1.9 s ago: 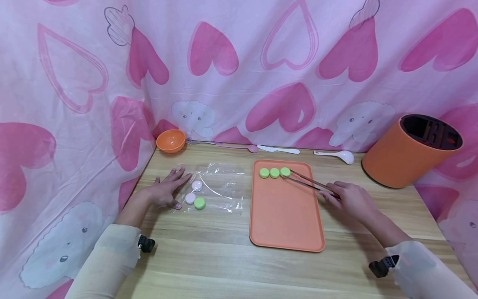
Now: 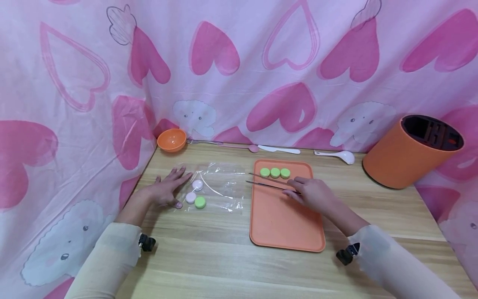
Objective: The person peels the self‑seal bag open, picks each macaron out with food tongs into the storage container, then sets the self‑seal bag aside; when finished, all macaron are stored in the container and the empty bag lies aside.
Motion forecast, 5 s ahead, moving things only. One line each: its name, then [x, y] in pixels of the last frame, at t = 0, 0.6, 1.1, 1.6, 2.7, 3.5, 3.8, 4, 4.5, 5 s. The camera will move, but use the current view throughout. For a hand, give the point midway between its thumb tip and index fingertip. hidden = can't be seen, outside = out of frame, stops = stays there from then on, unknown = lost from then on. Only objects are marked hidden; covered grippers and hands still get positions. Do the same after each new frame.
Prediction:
wooden food tongs: [273, 183] [258, 188] [245, 192] [231, 199] [230, 198] [257, 191] [267, 189] [275, 188] [291, 189] [293, 189]
green macaron: [200, 202] [200, 202] [200, 202] [200, 202] [203, 200] [227, 189] [238, 185] [247, 183] [263, 181] [265, 182]
right hand: [288, 192] [270, 194] [258, 199] [247, 205] [245, 204] [269, 197] [281, 195] [289, 195] [305, 196] [307, 197]

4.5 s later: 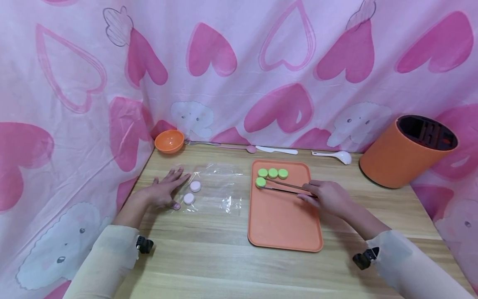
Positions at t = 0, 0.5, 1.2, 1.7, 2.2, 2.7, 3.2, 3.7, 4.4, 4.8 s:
wooden food tongs: [289, 189] [291, 189] [289, 188] [269, 188] [253, 190] [237, 190] [224, 188] [219, 188] [225, 187] [240, 187]
pale pink macaron: [195, 186] [195, 186] [195, 186] [195, 186] [195, 186] [195, 186] [195, 186] [194, 186] [200, 185] [214, 185]
right hand: [302, 196] [304, 197] [302, 195] [284, 196] [267, 196] [251, 197] [240, 195] [234, 194] [239, 194] [252, 195]

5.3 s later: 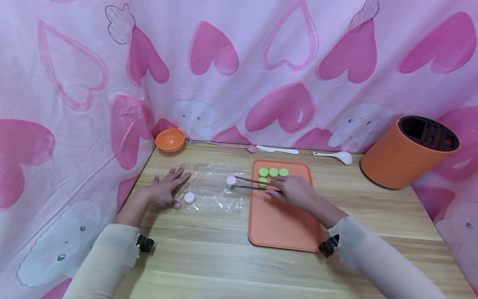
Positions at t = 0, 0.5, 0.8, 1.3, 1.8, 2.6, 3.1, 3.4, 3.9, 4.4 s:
wooden food tongs: [258, 185] [274, 186] [285, 186] [300, 189] [302, 191] [301, 190] [289, 188] [277, 189] [259, 192] [244, 195]
pale pink macaron: [231, 180] [247, 178] [257, 178] [272, 179] stops
right hand: [270, 193] [288, 193] [299, 194] [313, 200] [314, 203] [315, 203] [302, 198] [291, 198] [273, 199] [259, 201]

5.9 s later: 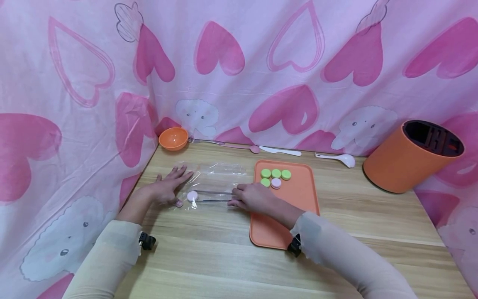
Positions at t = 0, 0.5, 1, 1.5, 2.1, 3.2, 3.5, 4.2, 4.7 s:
wooden food tongs: [217, 196] [227, 195] [242, 190] [258, 189] [272, 184] [305, 184] [312, 186] [316, 190] [318, 192]
pale pink macaron: [192, 196] [201, 194] [215, 187] [230, 184] [244, 178] [276, 174] [284, 176] [287, 179] [288, 181]
right hand: [233, 203] [243, 202] [256, 198] [270, 195] [285, 191] [321, 196] [327, 198] [332, 204] [331, 205]

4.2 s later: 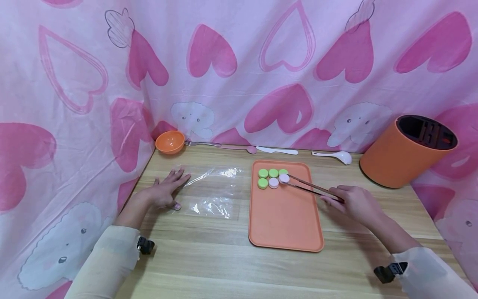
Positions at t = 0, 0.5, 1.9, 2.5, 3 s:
wooden food tongs: [313, 189] [314, 190] [330, 188] [349, 195] [350, 203]
right hand: [329, 202] [328, 203] [344, 202] [361, 211] [356, 218]

